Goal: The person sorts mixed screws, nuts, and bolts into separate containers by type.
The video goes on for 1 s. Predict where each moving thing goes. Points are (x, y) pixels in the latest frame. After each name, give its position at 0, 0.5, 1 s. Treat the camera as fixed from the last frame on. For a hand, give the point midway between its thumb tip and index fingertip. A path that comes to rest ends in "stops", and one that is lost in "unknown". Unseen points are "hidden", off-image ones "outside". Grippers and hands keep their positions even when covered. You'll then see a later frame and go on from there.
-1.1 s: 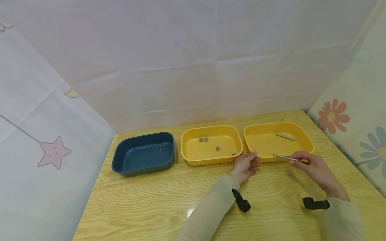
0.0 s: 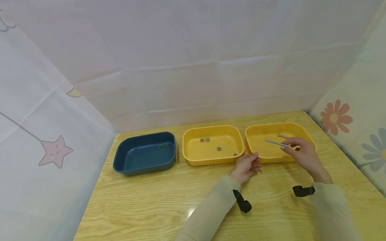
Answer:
long silver threaded bolt: (277, 143) (272, 146) (268, 149)
right hand: (277, 145) (272, 149) (268, 150)

